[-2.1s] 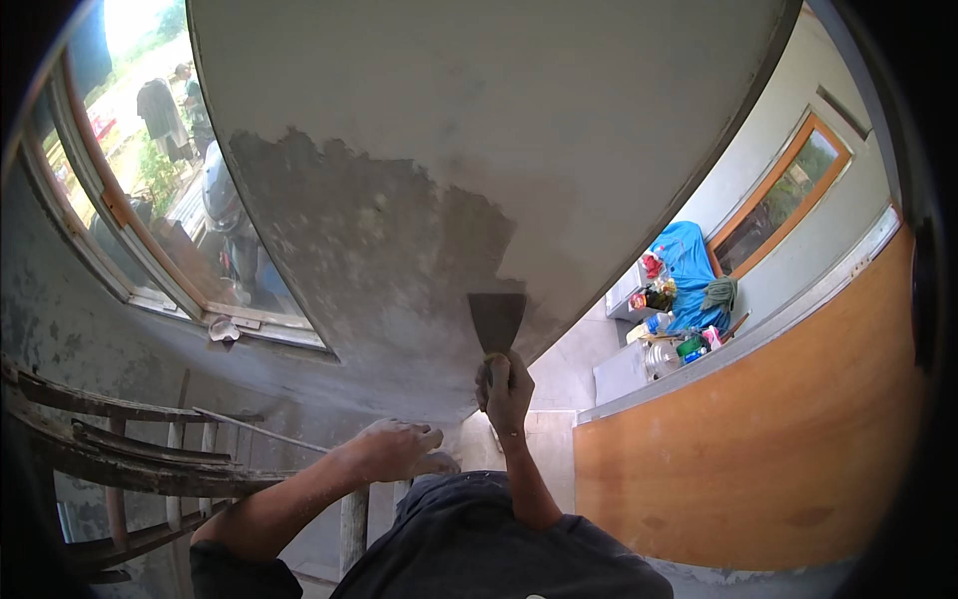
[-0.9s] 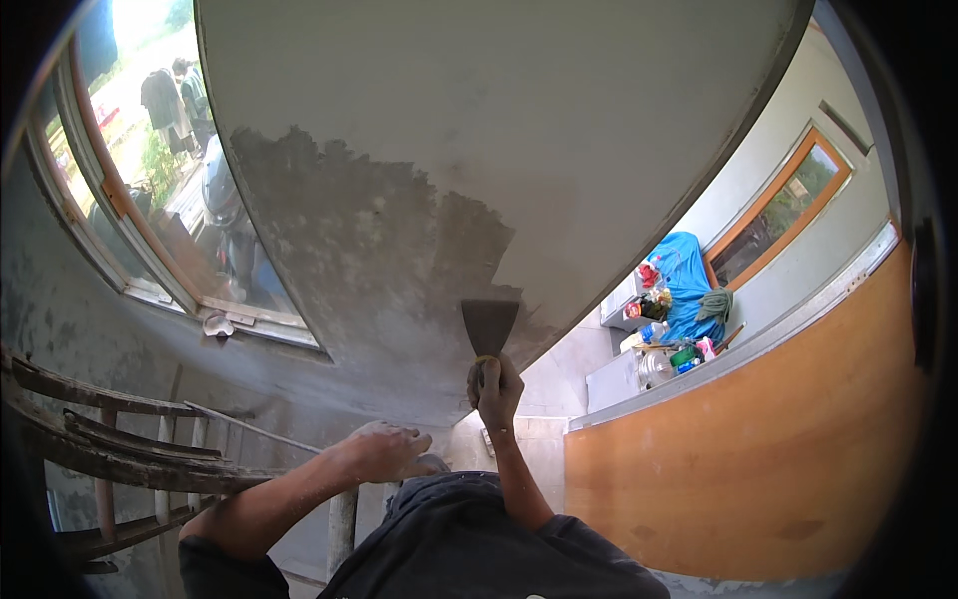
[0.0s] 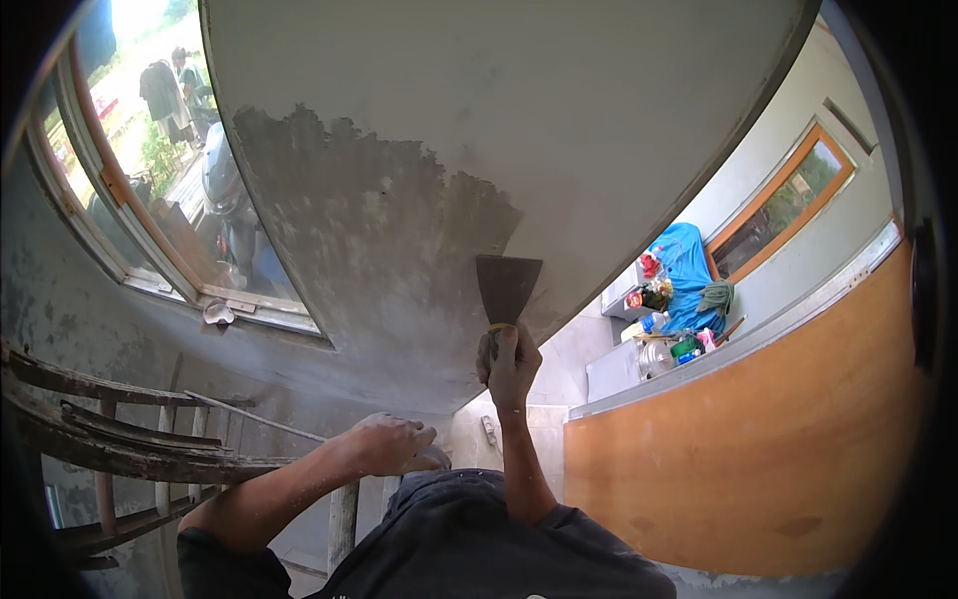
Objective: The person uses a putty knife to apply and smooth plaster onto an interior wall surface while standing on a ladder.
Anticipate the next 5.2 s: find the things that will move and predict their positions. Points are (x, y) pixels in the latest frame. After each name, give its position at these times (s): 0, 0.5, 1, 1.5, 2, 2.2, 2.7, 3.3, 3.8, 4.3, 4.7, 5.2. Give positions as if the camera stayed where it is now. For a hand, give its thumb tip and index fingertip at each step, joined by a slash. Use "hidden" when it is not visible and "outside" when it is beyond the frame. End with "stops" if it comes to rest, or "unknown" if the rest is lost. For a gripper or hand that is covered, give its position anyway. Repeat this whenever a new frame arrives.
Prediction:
metal putty knife with black and yellow handle: (504, 304) (491, 323) (499, 321) (498, 325) (508, 325) (501, 326) (516, 295) (515, 291) (520, 290) (496, 304) (475, 334) (507, 325)
left hand: (439, 468)/(424, 442) (439, 465)/(422, 440) (442, 462)/(425, 436) (439, 467)/(419, 441) (437, 467)/(418, 440) (434, 468)/(417, 440) (433, 465)/(414, 438) (436, 466)/(421, 439) (457, 448)/(454, 409) (456, 447)/(456, 386) (450, 453)/(453, 401) (440, 459)/(436, 428)
right hand: (509, 327)/(491, 342) (498, 337)/(482, 353) (506, 335)/(491, 352) (504, 339)/(487, 356) (514, 338)/(499, 353) (510, 343)/(494, 357) (522, 313)/(508, 333) (522, 309)/(504, 332) (526, 313)/(505, 333) (503, 320)/(483, 331) (481, 346)/(460, 361) (512, 341)/(488, 356)

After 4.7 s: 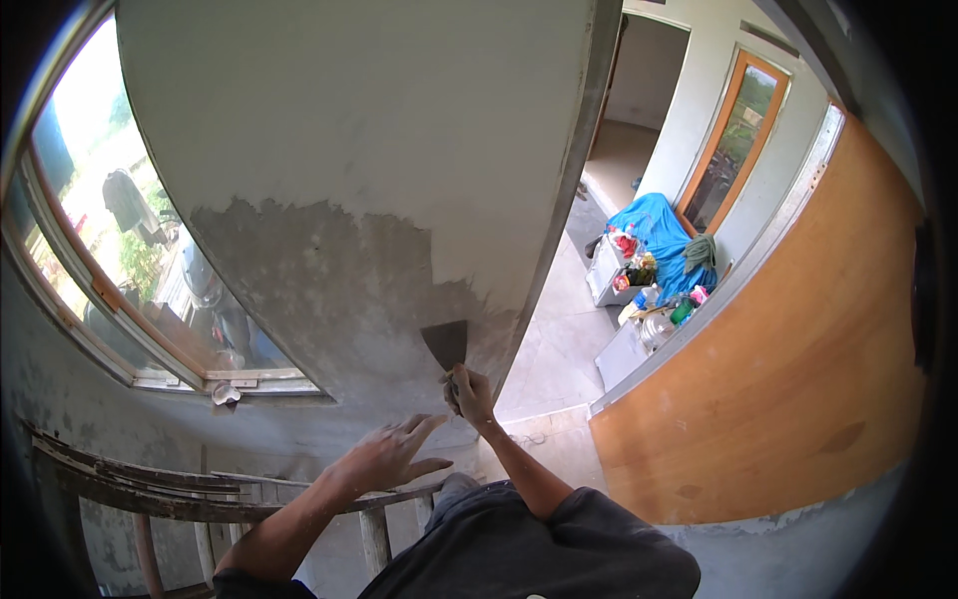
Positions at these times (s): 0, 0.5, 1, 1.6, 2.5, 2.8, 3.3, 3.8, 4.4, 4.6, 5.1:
metal putty knife with black and yellow handle: (451, 356) (474, 339) (465, 339) (464, 342) (464, 342) (462, 350) (472, 327) (466, 317) (452, 333) (454, 325) (448, 336)
left hand: (446, 465)/(438, 418) (440, 473)/(432, 447) (439, 475)/(430, 449) (436, 476)/(427, 452) (435, 477)/(426, 453) (435, 477)/(426, 453) (435, 480)/(425, 455) (433, 477)/(423, 454) stops
right hand: (459, 366)/(445, 384) (482, 352)/(465, 372) (477, 348)/(464, 375) (476, 348)/(465, 377) (476, 348)/(465, 378) (473, 353)/(463, 382) (478, 335)/(467, 365) (474, 330)/(462, 364) (462, 335)/(454, 368) stops

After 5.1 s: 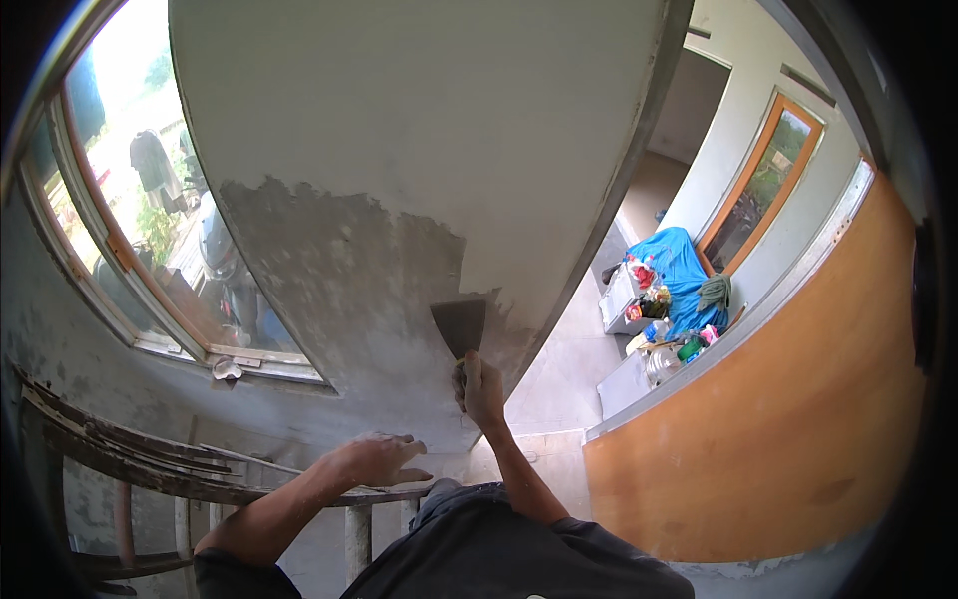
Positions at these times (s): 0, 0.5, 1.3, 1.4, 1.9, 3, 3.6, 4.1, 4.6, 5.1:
metal putty knife with black and yellow handle: (463, 344) (463, 340) (470, 323) (460, 344) (477, 334) (463, 358) (485, 355) (476, 357) (477, 355) (483, 343)
right hand: (471, 347)/(459, 380) (471, 346)/(459, 380) (474, 338)/(456, 373) (471, 346)/(454, 383) (485, 340)/(468, 377) (475, 358)/(462, 391) (493, 359)/(478, 391) (489, 356)/(472, 387) (489, 358)/(474, 394) (492, 348)/(475, 382)

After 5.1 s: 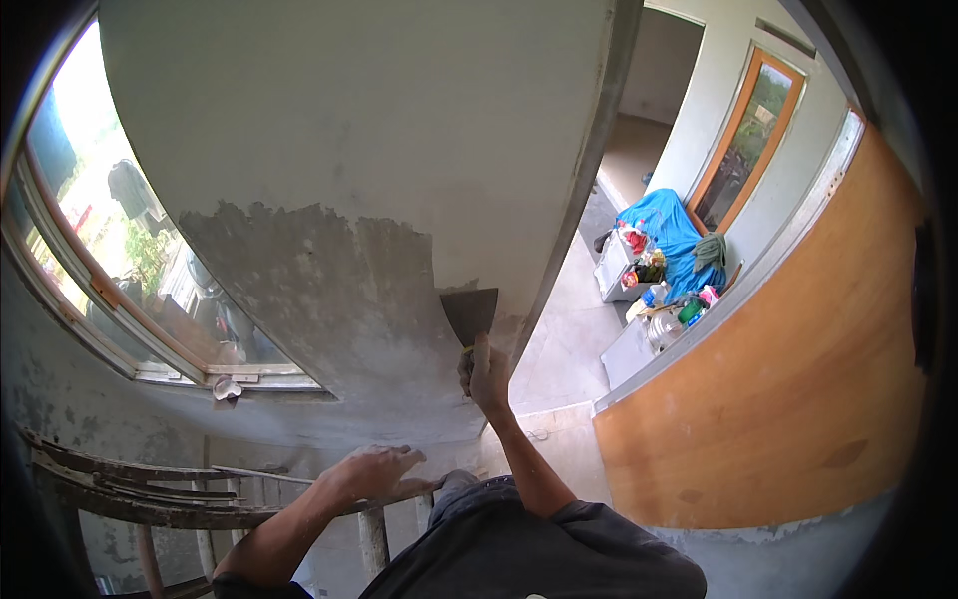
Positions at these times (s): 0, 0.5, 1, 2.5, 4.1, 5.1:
metal putty knife with black and yellow handle: (472, 332) (471, 353) (467, 334) (438, 375) (461, 340) (468, 334)
right hand: (482, 337)/(468, 374) (478, 349)/(470, 385) (479, 336)/(469, 378) (459, 375)/(423, 396) outside outside

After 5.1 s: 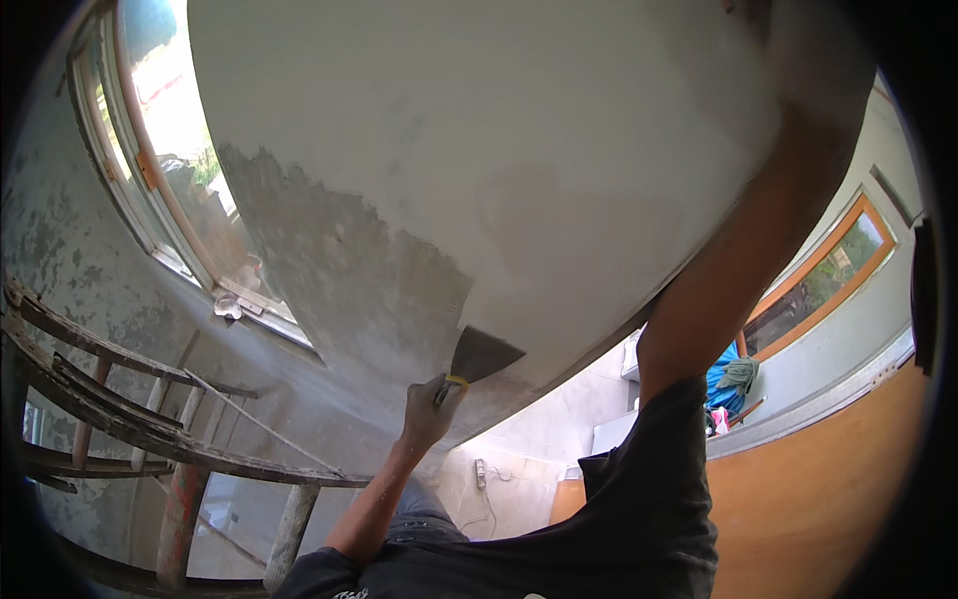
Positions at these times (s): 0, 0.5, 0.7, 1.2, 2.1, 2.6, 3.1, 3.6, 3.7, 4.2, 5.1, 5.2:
metal putty knife with black and yellow handle: (470, 368) (452, 383) (459, 377) (462, 379) (445, 376) (440, 379) (452, 374) (454, 376) (452, 373) (457, 380) (468, 373) (466, 382)
left hand: (463, 385)/(458, 388) (449, 398)/(447, 401) (455, 398)/(453, 404) (457, 398)/(455, 406) (448, 397)/(447, 417) (444, 399)/(440, 421) (452, 396)/(444, 408) (456, 396)/(448, 419) (451, 395)/(443, 414) (458, 397)/(452, 402) (466, 394)/(461, 399) (465, 402)/(460, 409)

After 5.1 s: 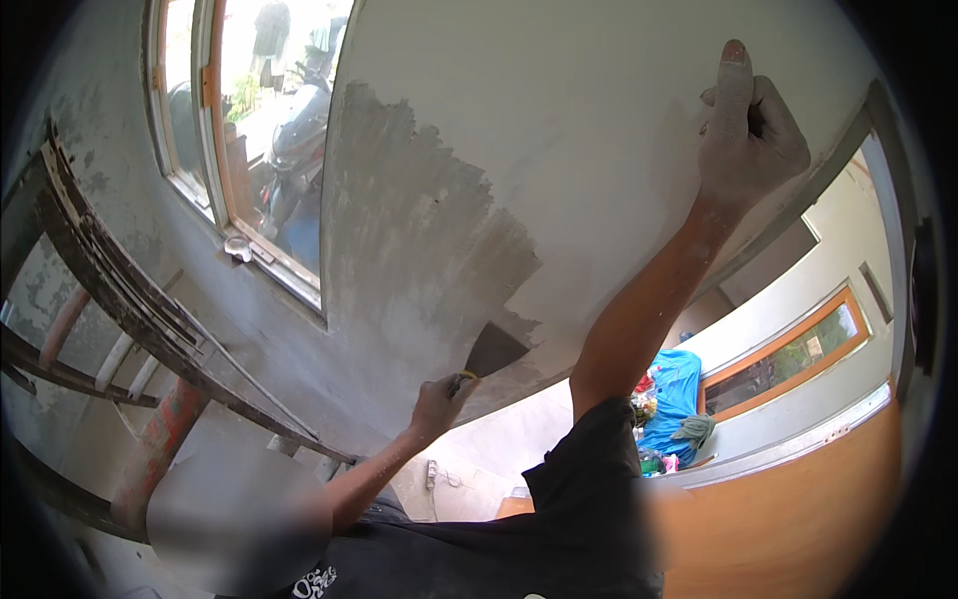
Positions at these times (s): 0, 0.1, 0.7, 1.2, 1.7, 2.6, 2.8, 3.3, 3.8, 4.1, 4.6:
metal putty knife with black and yellow handle: (481, 364) (476, 372) (499, 360) (509, 353) (478, 368) (501, 357) (485, 366) (499, 367) (503, 347) (502, 353) (470, 367)
left hand: (476, 382)/(466, 387) (473, 389)/(463, 396) (491, 381)/(478, 389) (503, 370)/(493, 372) (477, 385)/(465, 393) (489, 374)/(474, 380) (484, 380)/(469, 386) (490, 381)/(475, 388) (493, 369)/(480, 373) (489, 371)/(474, 378) (471, 382)/(459, 387)
right hand: (725, 43)/(713, 99) (685, 37)/(685, 96) (414, 252)/(432, 240) (381, 254)/(398, 245) (372, 227)/(414, 221) (398, 241)/(428, 227) (392, 241)/(422, 227) (390, 247)/(421, 230) (389, 249)/(416, 232) (390, 250)/(418, 233) (380, 249)/(409, 232)

